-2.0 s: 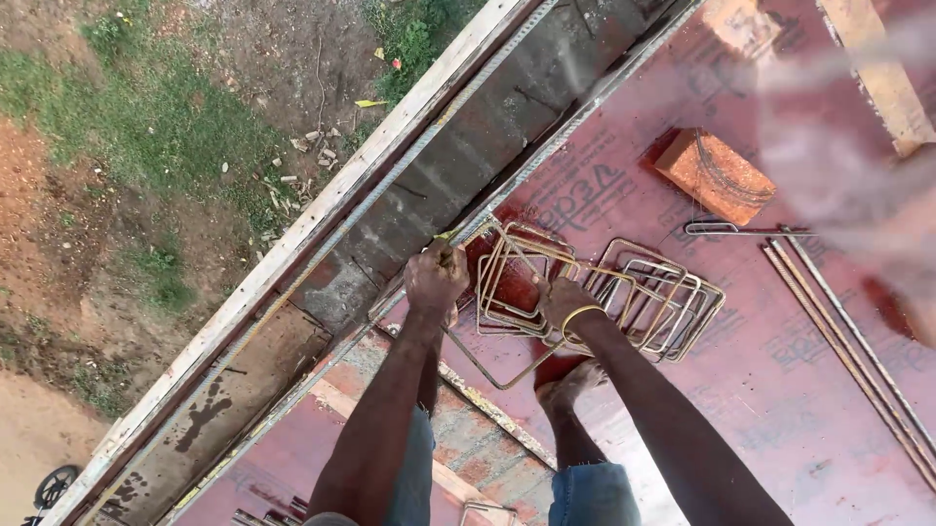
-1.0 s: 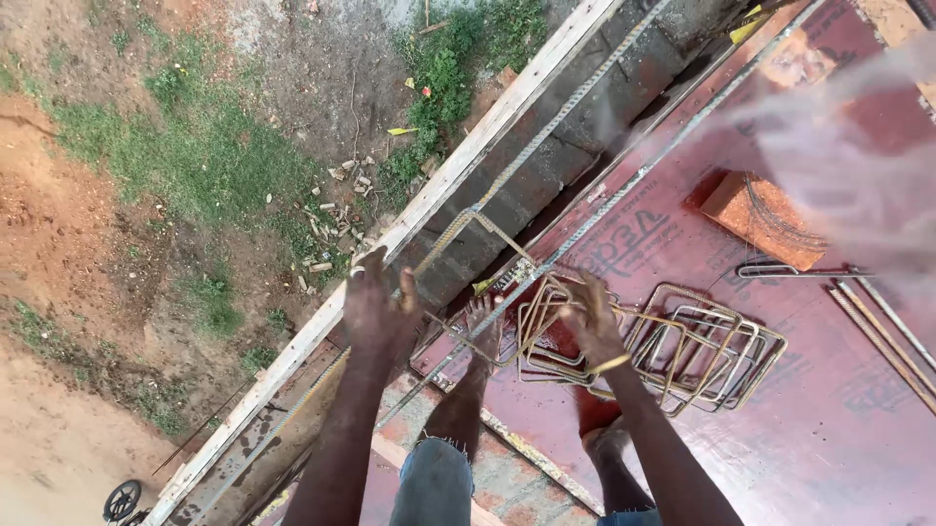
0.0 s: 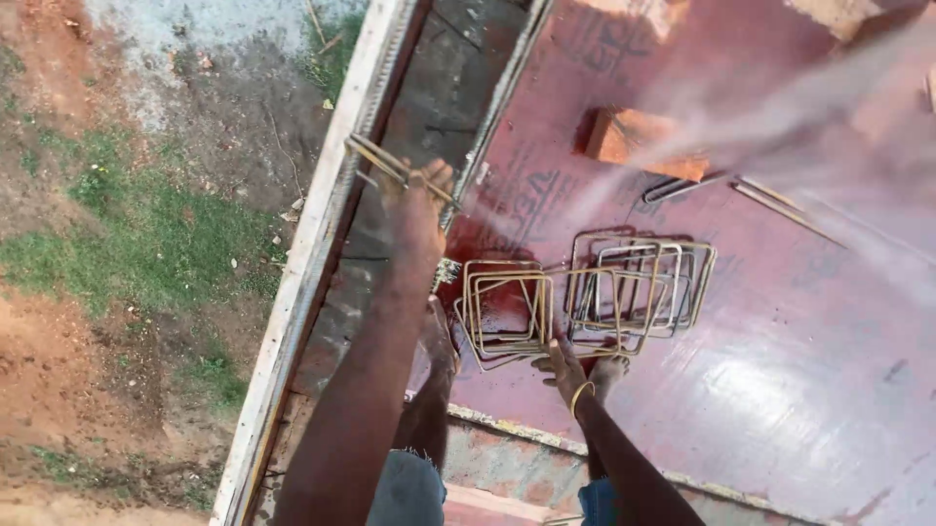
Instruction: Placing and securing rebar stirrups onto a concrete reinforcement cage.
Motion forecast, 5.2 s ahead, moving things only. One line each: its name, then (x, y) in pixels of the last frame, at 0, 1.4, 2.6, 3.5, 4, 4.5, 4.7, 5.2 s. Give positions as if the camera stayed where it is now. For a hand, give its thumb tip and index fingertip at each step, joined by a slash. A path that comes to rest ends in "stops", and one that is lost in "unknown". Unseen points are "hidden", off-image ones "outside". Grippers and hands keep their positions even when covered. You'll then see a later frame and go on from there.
square rebar stirrup: (398, 172) (447, 82) stops
square rebar stirrup: hidden (571, 368) (687, 420) (553, 450) (473, 342) (459, 315) (428, 290) (389, 283)
left hand: (415, 171)/(406, 163) (578, 363)/(571, 358) outside (543, 452)/(526, 449) (417, 294)/(414, 299) (372, 276)/(385, 289) (338, 263)/(347, 272) (316, 263)/(320, 262)
right hand: (558, 341)/(540, 347) (708, 407)/(702, 406) (740, 484)/(730, 476) (616, 428)/(595, 422) (496, 303)/(510, 311) (470, 278)/(483, 277) (440, 258)/(451, 255) (414, 242)/(426, 238)

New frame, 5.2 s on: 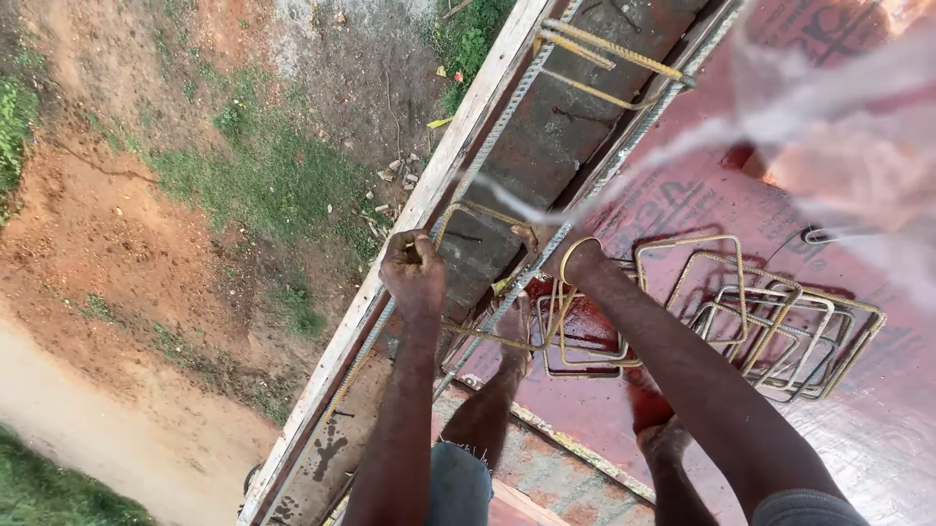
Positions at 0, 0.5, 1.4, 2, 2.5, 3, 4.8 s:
square rebar stirrup: (490, 275) (507, 281) (443, 272) (453, 294) (447, 282) stops
square rebar stirrup: (690, 289) (690, 289) (690, 289) (691, 285) (703, 313) (645, 329) (499, 239)
left hand: (424, 239)/(427, 239) (447, 242)/(428, 240) (398, 282)/(397, 290) (462, 307)/(461, 312) (594, 346)/(566, 318) (663, 369)/(629, 377) (445, 204)/(447, 216)
right hand: (526, 236)/(538, 234) (615, 267)/(616, 227) (612, 288)/(606, 277) (639, 330)/(646, 323) (738, 343)/(724, 343) (665, 397)/(651, 412) (526, 175)/(526, 159)

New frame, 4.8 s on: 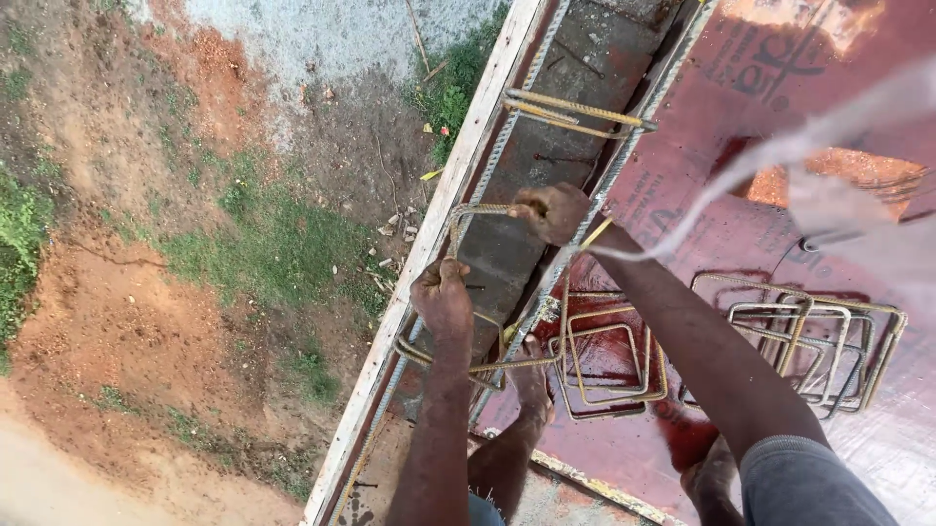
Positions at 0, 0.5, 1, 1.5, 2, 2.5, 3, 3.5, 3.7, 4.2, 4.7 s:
square rebar stirrup: (450, 348) (450, 348) (450, 348) (450, 348) (450, 348) (450, 348) (500, 264) (520, 214) (528, 192) (552, 132) (552, 132)
square rebar stirrup: (505, 289) (502, 283) (494, 291) (499, 285) (457, 321) (527, 219) (515, 256) (537, 193) (545, 170) (564, 113) (564, 113)
square rebar stirrup: (614, 351) (614, 351) (614, 351) (614, 351) (614, 351) (614, 351) (614, 351) (611, 351) (614, 348) (700, 446) outside
left hand: (448, 264)/(450, 276) (456, 268)/(432, 258) (441, 289)/(437, 300) (448, 288)/(462, 294) (418, 313)/(431, 319) (441, 365)/(431, 366) (465, 247)/(491, 232) (574, 167)/(535, 154) (605, 231)/(552, 200) (761, 494)/(739, 480) outside
right hand: (521, 224)/(519, 208) (704, 261)/(631, 241) (589, 177)/(525, 175) (717, 331)/(650, 315) (609, 265)/(567, 255) (534, 295)/(554, 247) (691, 307)/(704, 287) (651, 362)/(666, 349) (657, 366)/(664, 362) outside/(701, 502) outside

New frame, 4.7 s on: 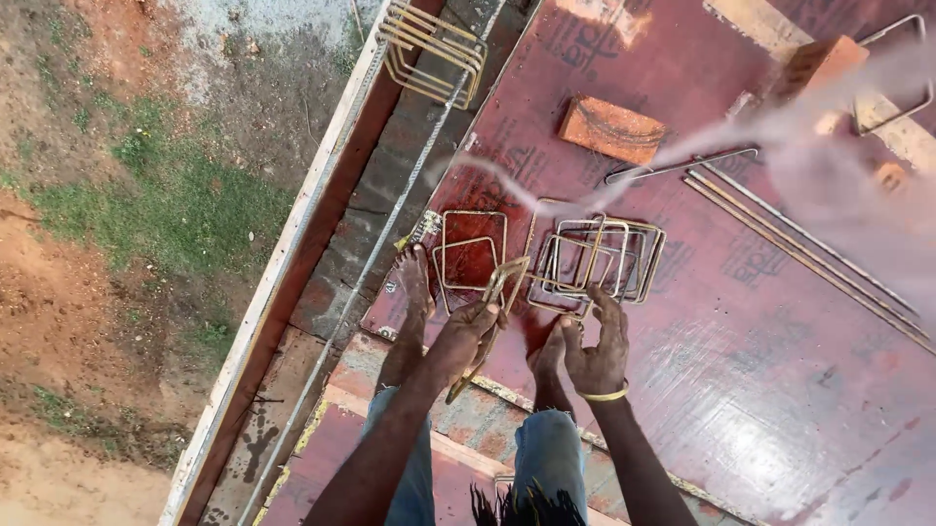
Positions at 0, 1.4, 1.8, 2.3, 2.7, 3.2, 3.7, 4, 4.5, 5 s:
square rebar stirrup: (490, 324) (382, 242) (368, 227) (363, 221) (362, 215) (369, 217) (328, 216) (375, 176) (399, 133) (416, 83)
square rebar stirrup: (474, 250) (474, 250) (474, 250) (474, 250) (474, 250) (474, 250) (474, 250) (474, 250) (475, 254) (491, 258)
left hand: (495, 310)/(503, 330) (349, 203)/(354, 219) (319, 201)/(323, 213) (305, 224)/(289, 221) (328, 237)/(316, 237) (341, 240)/(342, 243) (313, 242)/(322, 243) (385, 218)/(374, 210) (401, 123)/(420, 127) (464, 100)/(444, 96)
right hand: (563, 320)/(583, 291) (444, 220)/(443, 210) (379, 185)/(386, 184) (480, 214)/(450, 216) (402, 133)/(357, 145) (480, 166)/(442, 172) (413, 184)/(393, 197) (481, 272)/(475, 279) (497, 271)/(511, 269) (480, 281)/(483, 280)

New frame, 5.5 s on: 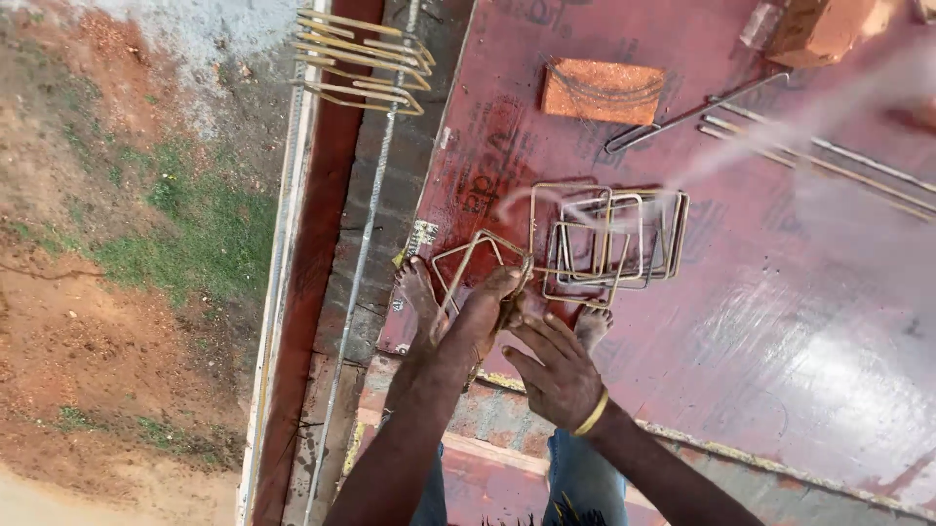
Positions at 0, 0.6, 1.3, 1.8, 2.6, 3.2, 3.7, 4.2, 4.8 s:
square rebar stirrup: (483, 300) (512, 358) (452, 298) (405, 256) (354, 237) (355, 244) (322, 239) (321, 200) (337, 161)
left hand: (513, 276)/(526, 284) (442, 336)/(417, 299) (386, 268)/(380, 272) (328, 243)/(323, 249) (288, 223)/(257, 212) (281, 215)/(270, 215) (239, 216)/(225, 223) (321, 194)/(329, 194) (411, 229)/(409, 222)
right hand: (526, 363)/(512, 343) (571, 390)/(576, 412) (466, 259)/(491, 269) (418, 221)/(438, 217) (351, 198)/(375, 190) (391, 239)/(397, 201) (400, 191)/(355, 191) (479, 291)/(497, 282) (486, 289)/(486, 286)

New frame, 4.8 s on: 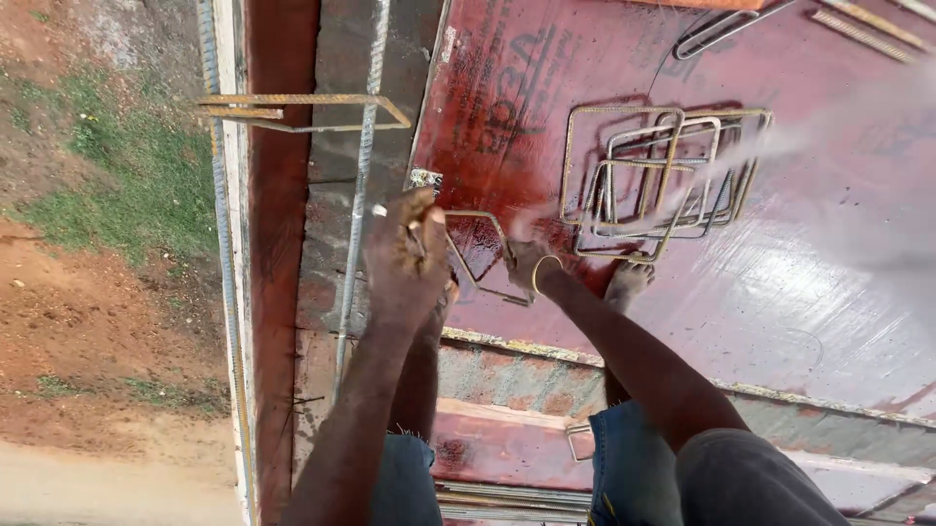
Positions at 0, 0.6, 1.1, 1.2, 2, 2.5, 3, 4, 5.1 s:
square rebar stirrup: (483, 257) (516, 287) (388, 285) (375, 316) (359, 298) (308, 258) (287, 256) (264, 273) (271, 181)
left hand: (437, 213)/(429, 199) (494, 302)/(492, 305) (367, 331)/(361, 291) (331, 297)/(326, 275) (294, 241)/(318, 255) (214, 217)/(253, 243) (174, 232)/(198, 250) (220, 294)/(229, 300) (277, 272)/(290, 264)
right hand: (515, 263)/(514, 259) (547, 342)/(525, 353) (417, 232)/(415, 244) (414, 246)/(427, 261) (414, 226)/(438, 235) (386, 222)/(399, 207) (299, 177)/(317, 190) (393, 152)/(355, 167) (529, 258)/(525, 277)

